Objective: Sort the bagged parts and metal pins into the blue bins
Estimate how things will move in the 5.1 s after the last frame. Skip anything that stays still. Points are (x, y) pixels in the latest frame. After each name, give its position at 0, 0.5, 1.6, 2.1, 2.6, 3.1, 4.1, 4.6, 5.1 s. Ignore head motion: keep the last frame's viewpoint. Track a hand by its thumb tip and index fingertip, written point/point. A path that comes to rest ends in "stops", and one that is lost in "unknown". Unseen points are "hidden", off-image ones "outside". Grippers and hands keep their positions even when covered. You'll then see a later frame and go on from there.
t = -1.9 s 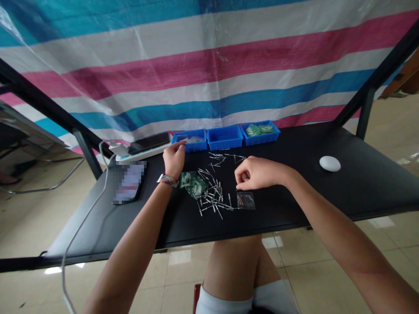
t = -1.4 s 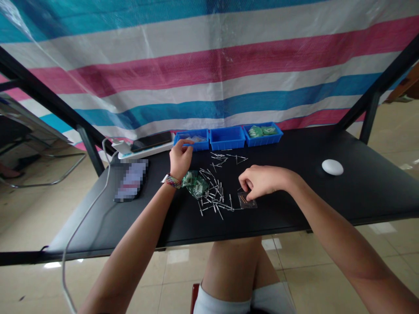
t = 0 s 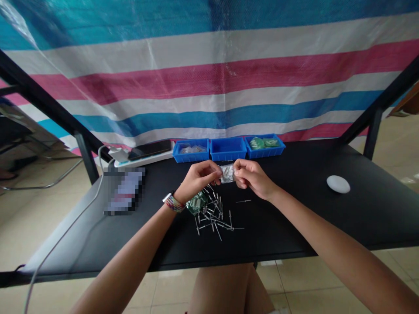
small clear bag of parts: (227, 174) (224, 170) (204, 154) (195, 150) stops
bag of green parts: (197, 202) (197, 202) (197, 202) (197, 202) (197, 202) (204, 195) (223, 169) (223, 167) (224, 165)
left hand: (225, 173)/(221, 176) (224, 170)/(218, 174) (209, 157)/(205, 162) (190, 152)/(189, 146) (194, 156)/(192, 153) (198, 160)/(199, 156) (224, 171)/(217, 173) (225, 174)/(216, 174) (219, 166)/(218, 157)
right hand: (232, 173)/(239, 174) (230, 169)/(230, 169) (234, 170)/(230, 171) (240, 168)/(235, 170) (208, 205)/(199, 202) (209, 199)/(205, 200) (226, 168)/(227, 168) (229, 165)/(228, 166) (237, 159)/(231, 164)

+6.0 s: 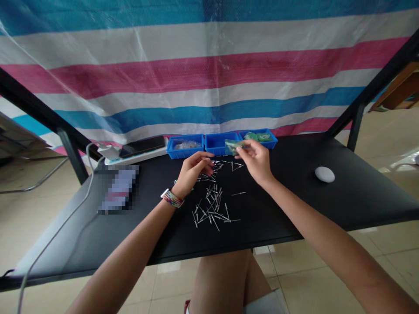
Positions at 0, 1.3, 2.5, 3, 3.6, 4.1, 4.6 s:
bag of green parts: (234, 147) (257, 138) (259, 137) (259, 137) (259, 137) (259, 137) hidden
bag of green parts: hidden (184, 188) (224, 156) (224, 156) (223, 153) (240, 143) (252, 139)
left hand: (212, 159)/(214, 156) (190, 182)/(185, 178) (225, 160)/(218, 158) (223, 160)/(217, 159) (218, 155)/(216, 160) stops
right hand: (237, 147)/(238, 146) (263, 141)/(260, 130) (227, 157)/(229, 160) (227, 160)/(228, 158) (231, 160)/(223, 151) (244, 144)/(242, 141) (251, 145)/(248, 138)

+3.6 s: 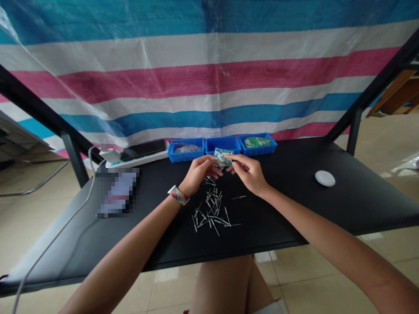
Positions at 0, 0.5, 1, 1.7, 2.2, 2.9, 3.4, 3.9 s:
bag of green parts: (223, 157) (240, 147) (252, 143) (257, 142) stops
thin metal pin: hidden hidden hidden (238, 168) (238, 171) (224, 168) (227, 165) (226, 165)
left hand: (218, 159)/(216, 163) (219, 161)/(220, 163) (217, 161)/(219, 161) (210, 165)/(214, 166) (212, 165)/(216, 167) (223, 165)/(219, 173) (223, 166)/(219, 167) (223, 166)/(219, 169)
right hand: (231, 163)/(223, 155) (243, 148)/(242, 145) (251, 149)/(248, 142) (241, 170)/(238, 168) (245, 172)/(242, 171) (228, 169)/(227, 169) (229, 165)/(233, 164) (229, 168)/(233, 166)

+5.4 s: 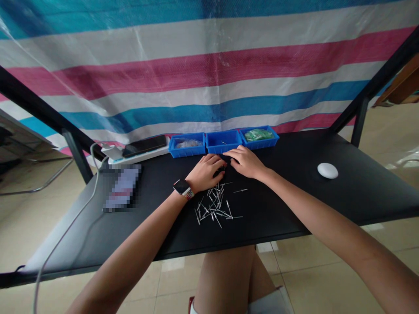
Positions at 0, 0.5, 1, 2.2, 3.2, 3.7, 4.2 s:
left hand: (224, 172)/(228, 168) (219, 166)/(222, 167) (216, 162)/(220, 159) (222, 160)/(218, 163) (223, 162)/(218, 161) stops
right hand: (231, 159)/(221, 156) (234, 159)/(231, 161) (232, 155)/(230, 157) stops

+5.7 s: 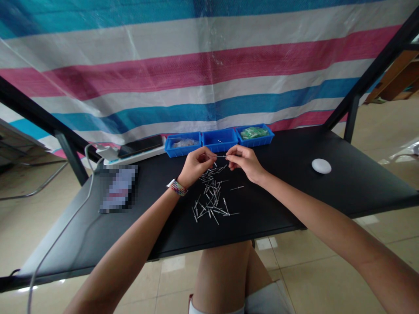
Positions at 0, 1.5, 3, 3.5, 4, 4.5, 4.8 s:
thin metal pin: (221, 156) (227, 142) hidden hidden hidden hidden hidden
thin metal pin: (215, 164) (216, 158) (220, 155) stops
right hand: (225, 158)/(228, 156) (231, 146)/(230, 144) (224, 156)/(226, 152) (225, 155)/(227, 151) (224, 155)/(227, 154) (226, 157)/(228, 154) (224, 157)/(225, 156)

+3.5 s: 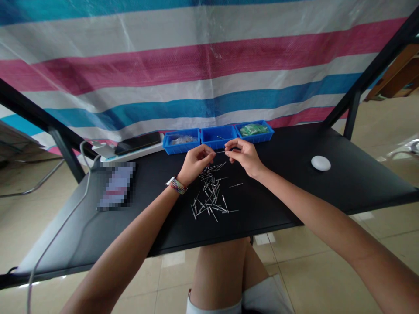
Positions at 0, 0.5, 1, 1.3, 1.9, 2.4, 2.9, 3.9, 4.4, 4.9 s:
thin metal pin: (220, 152) (220, 151) (220, 153) (219, 154) (223, 133) hidden hidden hidden hidden hidden
thin metal pin: hidden hidden hidden hidden (239, 159) (236, 158) (220, 160) (219, 154) stops
right hand: (224, 152)/(226, 147) (223, 152)/(226, 151) (225, 154)/(227, 150) (223, 154)/(224, 153) (230, 142)/(227, 136) (242, 159)/(244, 159) (222, 160)/(225, 159) (222, 156)/(227, 152) (223, 152)/(226, 153) (223, 155)/(226, 149)

